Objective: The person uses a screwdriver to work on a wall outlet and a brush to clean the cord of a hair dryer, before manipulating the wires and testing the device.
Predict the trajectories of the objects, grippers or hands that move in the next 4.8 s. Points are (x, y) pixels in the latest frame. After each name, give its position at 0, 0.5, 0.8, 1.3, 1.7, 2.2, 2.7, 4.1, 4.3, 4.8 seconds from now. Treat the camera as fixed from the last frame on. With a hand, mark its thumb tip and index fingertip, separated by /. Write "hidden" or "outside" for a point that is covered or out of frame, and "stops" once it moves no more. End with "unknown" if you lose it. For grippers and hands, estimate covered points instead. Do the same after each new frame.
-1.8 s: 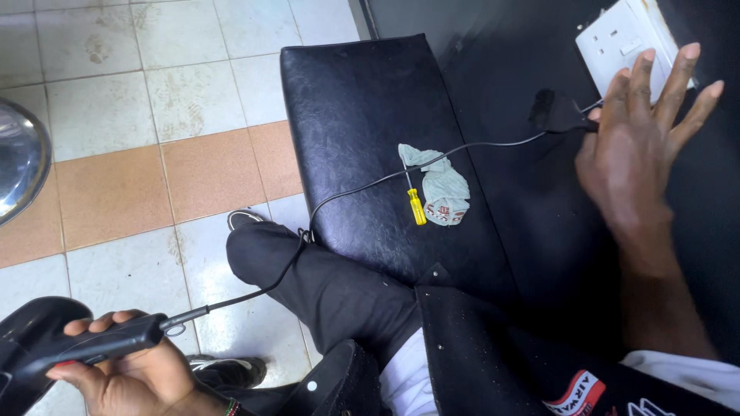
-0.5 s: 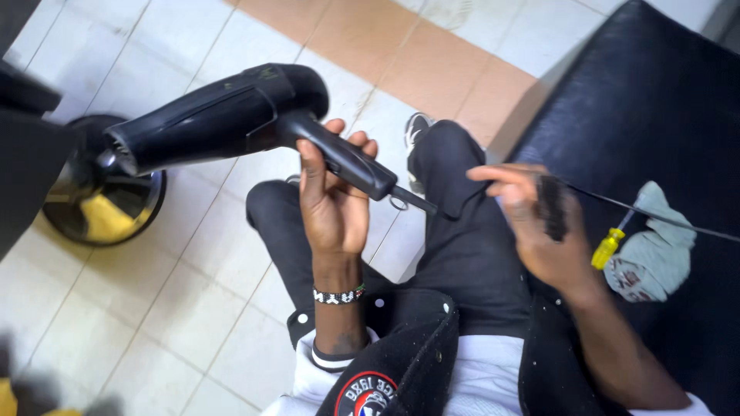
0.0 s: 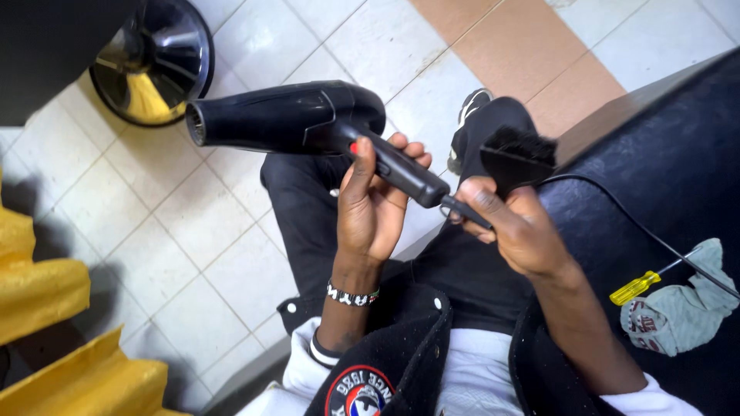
black hair dryer: (310, 121) (315, 131) (293, 141) (286, 151) (273, 138) (312, 124) (317, 115) (221, 150) (178, 159) (225, 215)
black tint brush: (516, 164) (616, 230) (648, 270) (645, 301) (570, 209) (445, 185) (411, 168) (592, 31) outside (410, 29)
left hand: (353, 147)/(389, 141) (358, 158)/(388, 143) (355, 188)/(380, 161) (343, 199)/(373, 167) (349, 158)/(371, 141) (356, 142)/(367, 152) (369, 143)/(381, 159) (246, 162)/(271, 154) (198, 186)/(237, 160) (258, 193)/(255, 181)
right hand: (470, 189)/(456, 211) (530, 236)/(508, 257) (523, 277)/(510, 276) (516, 269)/(509, 279) (494, 220)/(481, 244) (424, 205)/(416, 224) (406, 199)/(398, 210) (592, 82)/(594, 78) (530, 6)/outside (417, 61)/(429, 61)

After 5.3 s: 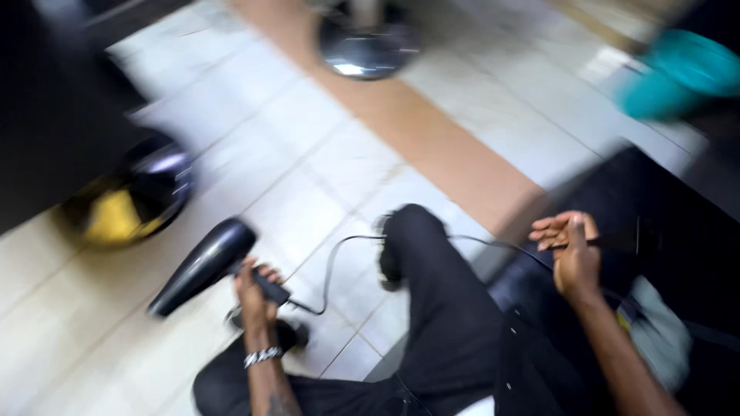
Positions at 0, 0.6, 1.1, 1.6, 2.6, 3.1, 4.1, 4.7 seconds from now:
black hair dryer: (217, 263) (263, 218) (242, 227) (240, 275) (275, 251) (297, 243) (303, 249) (287, 250)
black tint brush: (630, 240) outside (682, 188) (331, 182) (327, 232) (332, 247) (332, 228) (336, 219)
left hand: (250, 261)/(256, 261) (276, 220)/(283, 226) (271, 222)/(282, 224) (265, 265)/(277, 268) (295, 251)/(304, 252) (305, 243)/(322, 246) (298, 252)/(331, 253) (295, 260)/(315, 251)
right hand: (584, 216)/(563, 223) outside (634, 188)/(618, 187) (334, 196)/(334, 198) (336, 241)/(339, 243) (336, 261)/(343, 259) (339, 241)/(344, 246) (346, 246)/(346, 248)

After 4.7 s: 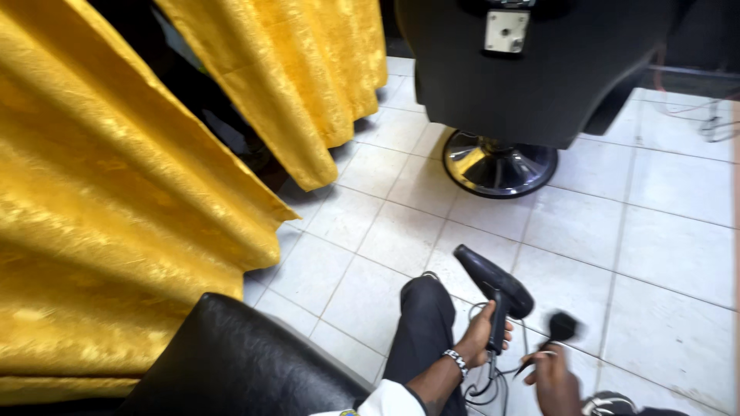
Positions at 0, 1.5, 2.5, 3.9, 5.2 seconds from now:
black tint brush: (560, 329) (521, 329) (580, 343) (572, 340) (571, 325)
right hand: (534, 351)/(531, 351) (513, 361)/(513, 362) (569, 353)/(557, 355) (561, 350)/(552, 356) (546, 340)/(536, 346)

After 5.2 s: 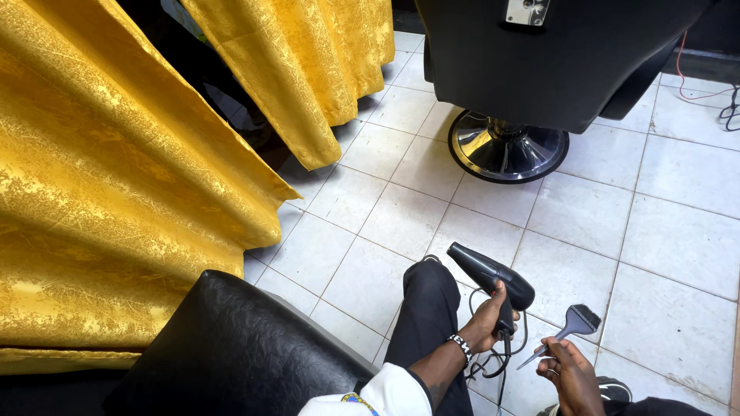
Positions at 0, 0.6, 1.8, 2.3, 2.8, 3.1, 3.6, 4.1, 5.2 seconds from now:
black hair dryer: (497, 280) (489, 258) (495, 271) (486, 275) (489, 271) (502, 259) (501, 252) (491, 255) (509, 265)
black tint brush: (578, 322) (538, 308) (529, 306) (510, 305) (516, 306) (523, 305) (612, 324) (658, 312) (610, 355)
left hand: (498, 280)/(515, 304) (471, 271)/(501, 282) (485, 284)/(497, 301) (462, 278)/(494, 305) (484, 280)/(501, 302) (487, 284)/(498, 292) (485, 279)/(510, 308) (486, 281)/(508, 302) (523, 308)/(516, 312)
right hand: (552, 336)/(541, 342) (530, 336)/(521, 336) (518, 346)/(513, 344) (516, 345)/(511, 347) (522, 347)/(515, 347) (525, 348)/(518, 343) (556, 347)/(537, 327) (571, 329)/(558, 315) (582, 355)/(567, 337)

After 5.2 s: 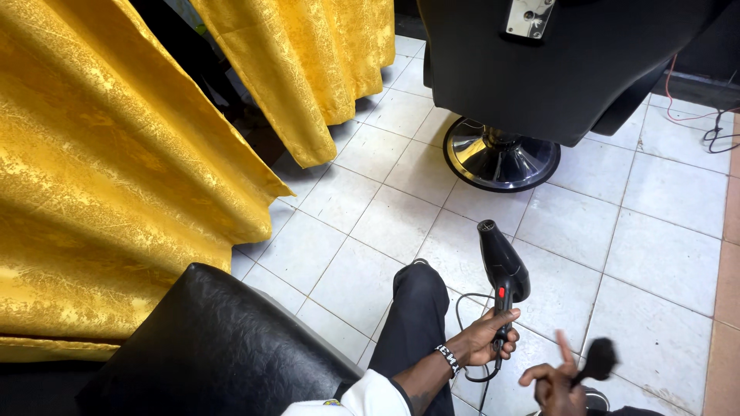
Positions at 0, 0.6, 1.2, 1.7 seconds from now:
black tint brush: (598, 361) (615, 362) (553, 326) (554, 326)
left hand: (517, 311)/(508, 314) (517, 311)/(509, 313) (519, 320)/(513, 321) (521, 325)/(513, 324)
right hand: (572, 360)/(556, 341) (583, 354)/(552, 345) (541, 358)/(527, 359) (543, 356)/(531, 361)

